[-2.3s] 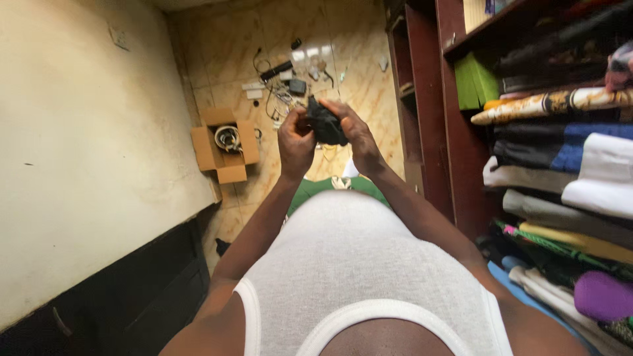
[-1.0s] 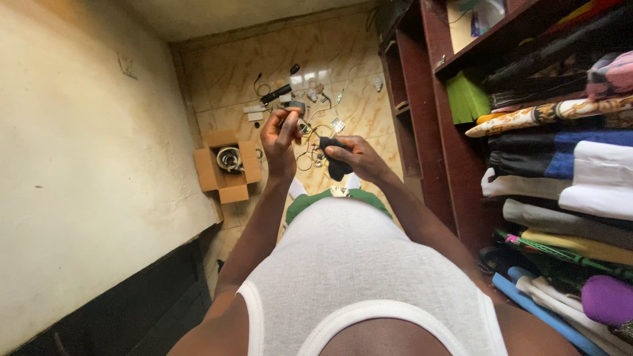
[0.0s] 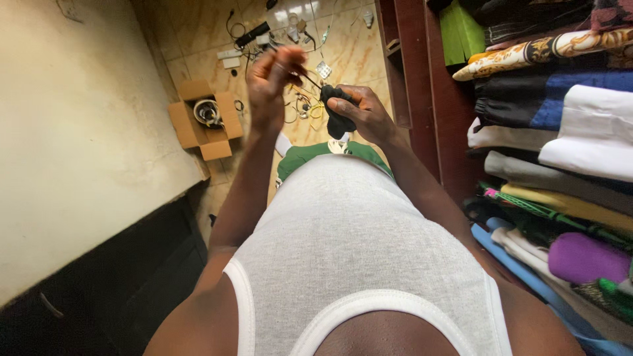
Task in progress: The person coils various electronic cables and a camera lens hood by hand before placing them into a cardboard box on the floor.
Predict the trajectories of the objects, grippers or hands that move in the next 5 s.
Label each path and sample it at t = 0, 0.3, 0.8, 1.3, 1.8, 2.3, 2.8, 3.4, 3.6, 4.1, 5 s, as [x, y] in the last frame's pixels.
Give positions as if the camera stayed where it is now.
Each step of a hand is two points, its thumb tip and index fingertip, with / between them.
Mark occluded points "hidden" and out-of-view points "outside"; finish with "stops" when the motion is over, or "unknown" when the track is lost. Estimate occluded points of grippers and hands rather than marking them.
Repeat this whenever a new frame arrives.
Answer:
black cloth: [337, 112] [333, 120] [323, 116] [338, 113] [335, 70] [315, 92] [334, 87] [327, 96] [328, 95] [338, 97] [341, 89]
thin black cable: [309, 80] [301, 84] [283, 92] [289, 92] [304, 75] [307, 86] [310, 96] [306, 90] [304, 84] [305, 87] [313, 84]
left hand: [289, 57]/[303, 59] [287, 74]/[297, 65] [256, 78]/[266, 71] [254, 77]/[265, 74] [309, 88]/[312, 77] [315, 113]/[316, 121] [310, 102]/[311, 109] [308, 96]/[305, 104] [310, 93]/[306, 100] [295, 83]/[291, 90] [315, 97]/[311, 70]
right hand: [333, 102]/[334, 111] [328, 108]/[332, 117] [315, 107]/[318, 113] [330, 111]/[328, 108] [324, 66]/[335, 52] [302, 96]/[313, 81] [311, 83]/[324, 87] [308, 107]/[311, 92] [314, 102]/[308, 85] [319, 101]/[315, 84] [326, 96]/[325, 81]

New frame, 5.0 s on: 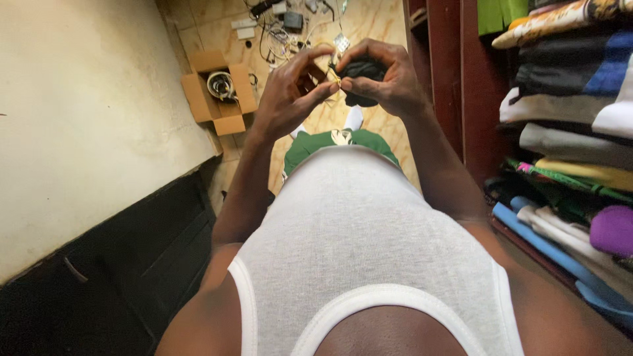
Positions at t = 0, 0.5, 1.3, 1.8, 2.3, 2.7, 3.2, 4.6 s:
black cloth: [363, 77] [371, 78] [364, 82] [363, 82] [366, 80] [368, 79] [364, 78] [343, 76]
thin black cable: [333, 71] [306, 68] [275, 36] [333, 108] [338, 73] [334, 79] [330, 37] [316, 71]
left hand: [335, 85]/[331, 56] [273, 58]/[284, 50] [281, 55]/[299, 68] [335, 85]/[333, 80] [340, 84]/[337, 75] [329, 68]/[320, 73] [334, 82]/[316, 43] [324, 87]/[320, 82]
right hand: [347, 85]/[346, 68] [353, 83]/[351, 68] [345, 88]/[344, 77] [345, 86]/[344, 72] [349, 85]/[348, 70] [351, 85]/[351, 69] [347, 83]/[349, 68] [328, 83]/[326, 65]

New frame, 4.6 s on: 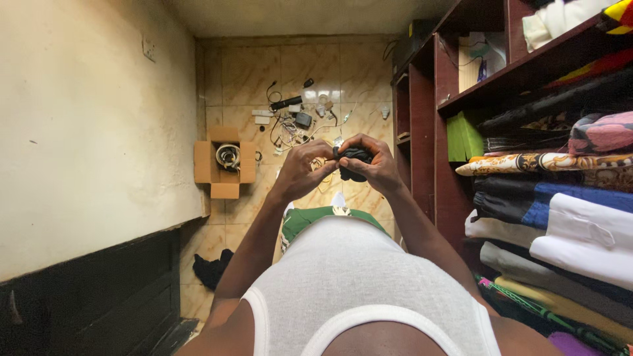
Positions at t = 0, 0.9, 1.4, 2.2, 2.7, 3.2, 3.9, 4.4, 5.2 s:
thin black cable: [335, 153] [336, 153] [338, 151] [340, 153] [342, 157] [320, 151] [319, 152] [332, 167] [322, 147]
left hand: [339, 166]/[336, 162] [335, 158]/[336, 151] [333, 159]/[333, 155] [338, 157]/[337, 155] [337, 163]/[336, 159] [303, 148]/[302, 148] [326, 167]/[317, 151] [336, 179]/[332, 176] [321, 155]/[325, 152]

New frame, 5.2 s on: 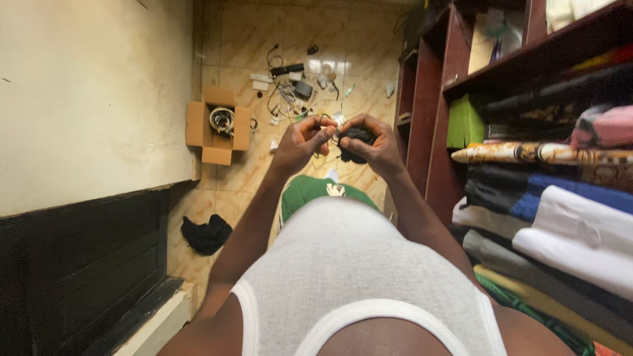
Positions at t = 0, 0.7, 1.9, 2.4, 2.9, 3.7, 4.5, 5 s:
black cloth: [356, 140] [359, 135] [378, 139] [377, 139] [384, 132] [428, 131] [348, 141] [361, 150]
thin black cable: [331, 121] [331, 117] [343, 132] [340, 127] [348, 107] [299, 130] [345, 121] [335, 135]
left hand: [330, 129]/[334, 126] [305, 110]/[313, 111] [329, 136]/[303, 130] [334, 132]/[315, 132] [330, 112]/[329, 113] [285, 104]/[297, 104] [344, 168]/[340, 170] [335, 128]/[335, 131]
right hand: [344, 144]/[344, 130] [345, 135]/[347, 124] [365, 138]/[368, 127] [363, 137]/[366, 127] [372, 131]/[377, 121] [429, 121]/[427, 117] [334, 135]/[332, 128] [343, 144]/[340, 143]

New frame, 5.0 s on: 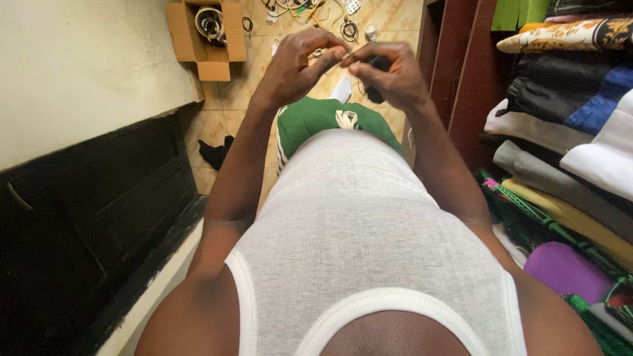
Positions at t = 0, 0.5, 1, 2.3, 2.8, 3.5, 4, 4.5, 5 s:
black cloth: [378, 73] [390, 60] [373, 62] [391, 60] [383, 63] [356, 80] [385, 51] [385, 55] [354, 77]
thin black cable: [344, 57] [327, 67] [331, 33] [350, 53] [354, 54] [334, 40] [347, 47] [348, 53] [329, 19]
left hand: [342, 50]/[343, 52] [319, 51]/[330, 56] [277, 8]/[289, 6] [344, 54]/[352, 66] [337, 43]/[346, 63] [328, 17]/[344, 14] [353, 52]/[357, 63] [337, 45]/[349, 61] [314, 15]/[334, 17]
right hand: [355, 68]/[351, 65] [378, 36]/[381, 42] [354, 66]/[354, 58] [360, 57]/[366, 50] [365, 55]/[358, 40] [342, 83]/[337, 71] [366, 49]/[367, 45] [361, 55]/[361, 43] [336, 72]/[333, 69]

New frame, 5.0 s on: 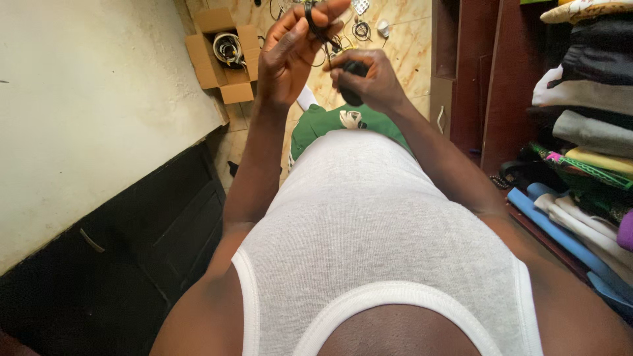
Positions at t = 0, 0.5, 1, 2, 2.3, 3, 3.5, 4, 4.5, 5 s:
black cloth: [352, 77] [368, 70] [384, 54] [372, 52] [361, 73] [373, 67] [397, 53] [399, 49] [377, 59] [358, 74]
thin black cable: [316, 26] [325, 17] [346, 58] [335, 32] [315, 23] [333, 24] [362, 54] [363, 61] [318, 27] [305, 26]
left hand: [298, 26]/[318, 24] [329, 33]/[341, 26] [337, 55]/[341, 70] [305, 25]/[324, 35] [289, 8]/outside [334, 39]/[342, 35] [356, 60]/[357, 71] [351, 56]/[353, 76] [293, 11]/[328, 2] [283, 23]/outside
right hand: [334, 75]/[330, 72] [352, 70]/[346, 59] [357, 61]/[356, 47] [355, 53]/[357, 42] [340, 72]/[336, 61] [359, 60]/[353, 54] [366, 45]/[366, 41] [370, 51]/[370, 40] [353, 62]/[353, 52] [346, 76]/[335, 63]

